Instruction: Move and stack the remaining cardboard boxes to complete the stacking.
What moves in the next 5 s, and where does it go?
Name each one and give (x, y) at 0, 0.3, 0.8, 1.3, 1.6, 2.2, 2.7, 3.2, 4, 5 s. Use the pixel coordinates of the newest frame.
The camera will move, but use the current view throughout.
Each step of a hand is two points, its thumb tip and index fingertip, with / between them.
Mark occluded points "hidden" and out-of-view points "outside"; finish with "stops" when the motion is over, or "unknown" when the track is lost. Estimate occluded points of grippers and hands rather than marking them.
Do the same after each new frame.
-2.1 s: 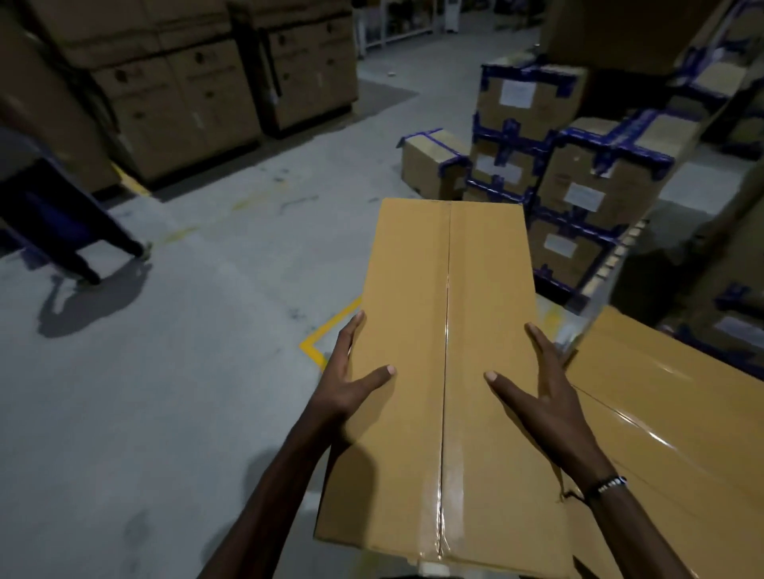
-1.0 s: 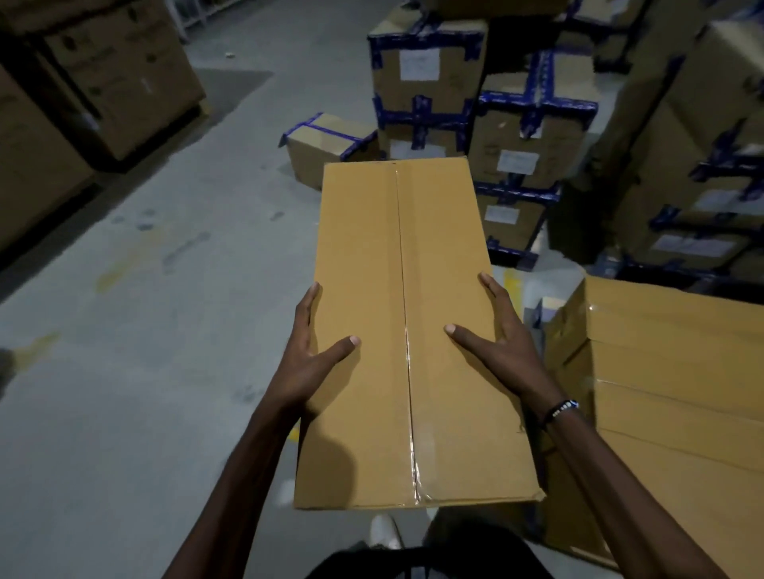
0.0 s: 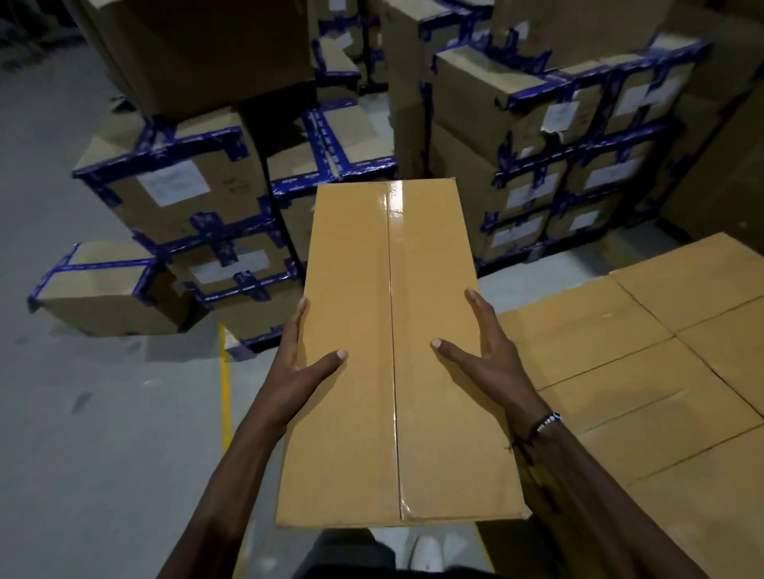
long taped brown cardboard box: (394, 343) (422, 294) (455, 246) (512, 267) (562, 274) (641, 275) (684, 265) (720, 259) (722, 276) (732, 256)
left hand: (342, 349)/(303, 295) (373, 271)/(351, 224) (404, 193)/(401, 151) (466, 198)/(478, 158) (525, 204)/(541, 169) (611, 194)/(624, 167) (663, 192)/(667, 172) (700, 199)/(700, 182) (703, 227)/(703, 211) (662, 232)/(660, 225)
right hand: (436, 341)/(470, 287) (453, 279)/(492, 243) (455, 207)/(505, 190) (510, 224)/(571, 218) (571, 227)/(638, 229) (667, 215)/(741, 228) (721, 204)/outside (754, 211)/outside (757, 242)/outside (728, 267)/(745, 286)

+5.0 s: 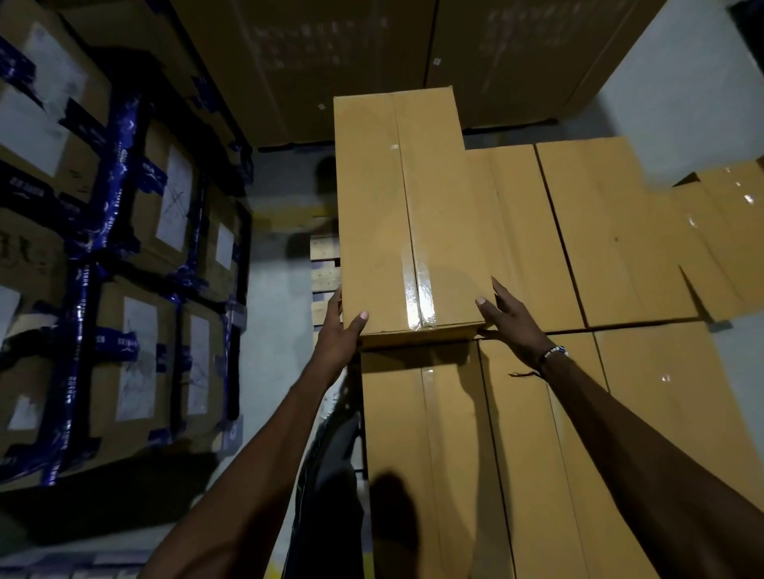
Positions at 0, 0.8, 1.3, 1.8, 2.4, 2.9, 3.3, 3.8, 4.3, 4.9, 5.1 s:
left hand: (367, 310)/(343, 286) (361, 325)/(340, 302) (372, 462)/(354, 423) outside outside unknown
right hand: (476, 298)/(489, 276) (495, 314)/(500, 298) (603, 435)/(591, 396) outside unknown

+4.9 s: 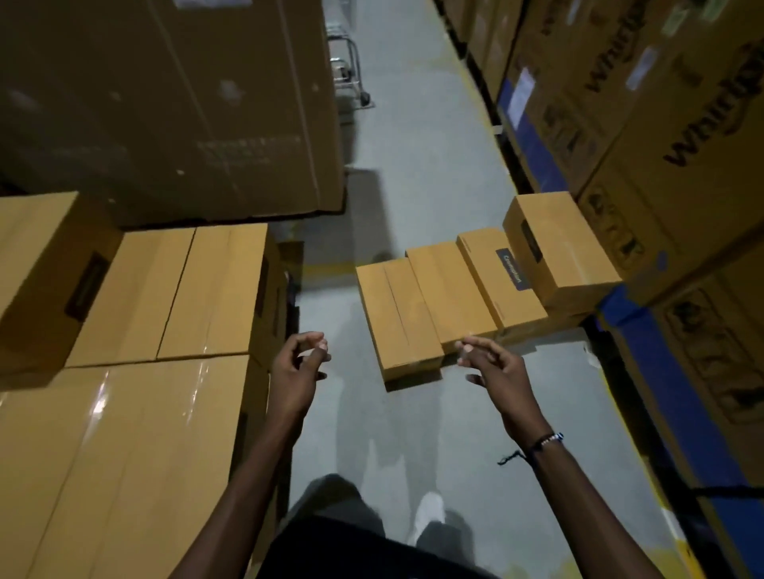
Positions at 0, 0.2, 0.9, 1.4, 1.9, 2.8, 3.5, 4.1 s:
long taped brown cardboard box: (399, 320) (399, 320) (399, 320) (399, 320) (396, 311) (389, 317) (381, 270) (356, 191)
left hand: (323, 343)/(324, 336) (327, 321)/(327, 315) (360, 288)/(360, 287) (378, 309)/(368, 304) (382, 314)/(369, 305) (373, 318)/(359, 315) (356, 266)/(339, 259) (315, 198)/(285, 189)
right hand: (470, 348)/(463, 340) (463, 307)/(457, 300) (428, 277)/(428, 277) (428, 306)/(428, 300) (425, 308)/(427, 299) (405, 306)/(413, 301) (400, 253)/(412, 246) (386, 158)/(401, 142)

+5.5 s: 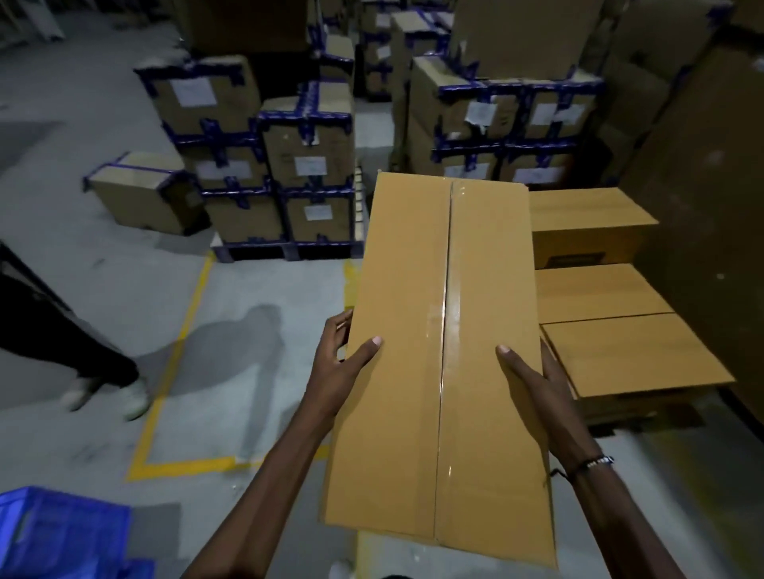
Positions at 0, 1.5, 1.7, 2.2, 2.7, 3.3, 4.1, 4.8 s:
long taped brown cardboard box: (443, 355) (357, 174) (365, 164) (377, 160) (401, 184) (422, 200) (441, 207) (443, 213)
left hand: (378, 337)/(360, 312) (330, 157)/(328, 148) (343, 147)/(344, 137) (369, 141)/(376, 135) (398, 165)/(405, 163) (418, 184)/(424, 181) (434, 193)/(438, 191) (434, 200)/(438, 198)
right hand: (505, 347)/(519, 327) (383, 164)/(407, 175) (388, 162)/(411, 170) (384, 159)/(415, 180) (411, 182)/(432, 210) (429, 206)/(450, 224) (446, 214)/(466, 227) (445, 222)/(467, 232)

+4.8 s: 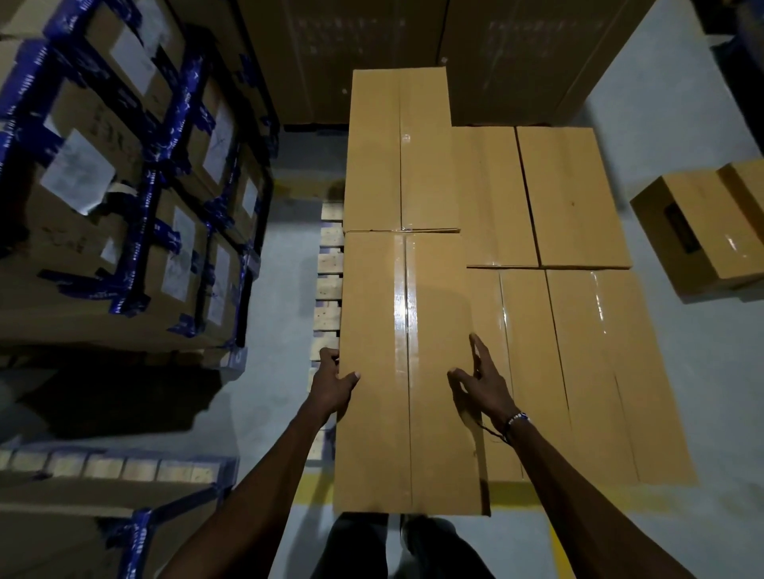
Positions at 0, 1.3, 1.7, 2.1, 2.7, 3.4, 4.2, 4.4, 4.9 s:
long taped brown cardboard box: (408, 364) (412, 361) (410, 352) (403, 342) (406, 334) (404, 325) (402, 314) stops
left hand: (359, 372)/(343, 359) (361, 380)/(343, 354) (361, 397)/(343, 374) (353, 456)/(338, 435) (342, 499)/(339, 470) (348, 496)/(335, 465) (358, 496)/(341, 465) (391, 498)/(383, 470) (631, 549)/(634, 531)
right hand: (451, 371)/(475, 335) (458, 384)/(479, 351) (464, 399)/(475, 380) (477, 453)/(482, 428) (487, 503)/(488, 463) (486, 501)/(489, 462) (504, 497)/(510, 459) (561, 520)/(566, 487) outside

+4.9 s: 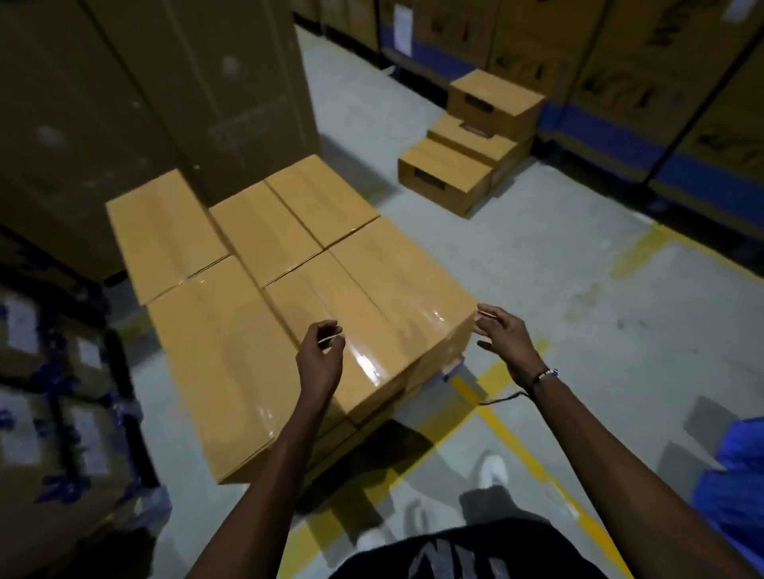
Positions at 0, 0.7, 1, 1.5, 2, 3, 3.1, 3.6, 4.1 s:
left hand: (339, 335)/(337, 326) (499, 220)/(500, 216) (507, 171)/(510, 167) (502, 110)/(505, 104) (474, 82)/(477, 77) (439, 133)/(436, 132) (440, 143)/(433, 142) (443, 166)/(422, 170) (438, 172)/(420, 171)
right hand: (477, 317)/(476, 308) (640, 218)/(633, 214) (635, 155)/(628, 155) (606, 91)/(600, 93) (545, 62)/(540, 65) (468, 111)/(467, 112) (464, 123)/(463, 124) (455, 153)/(453, 147) (450, 157)/(451, 152)

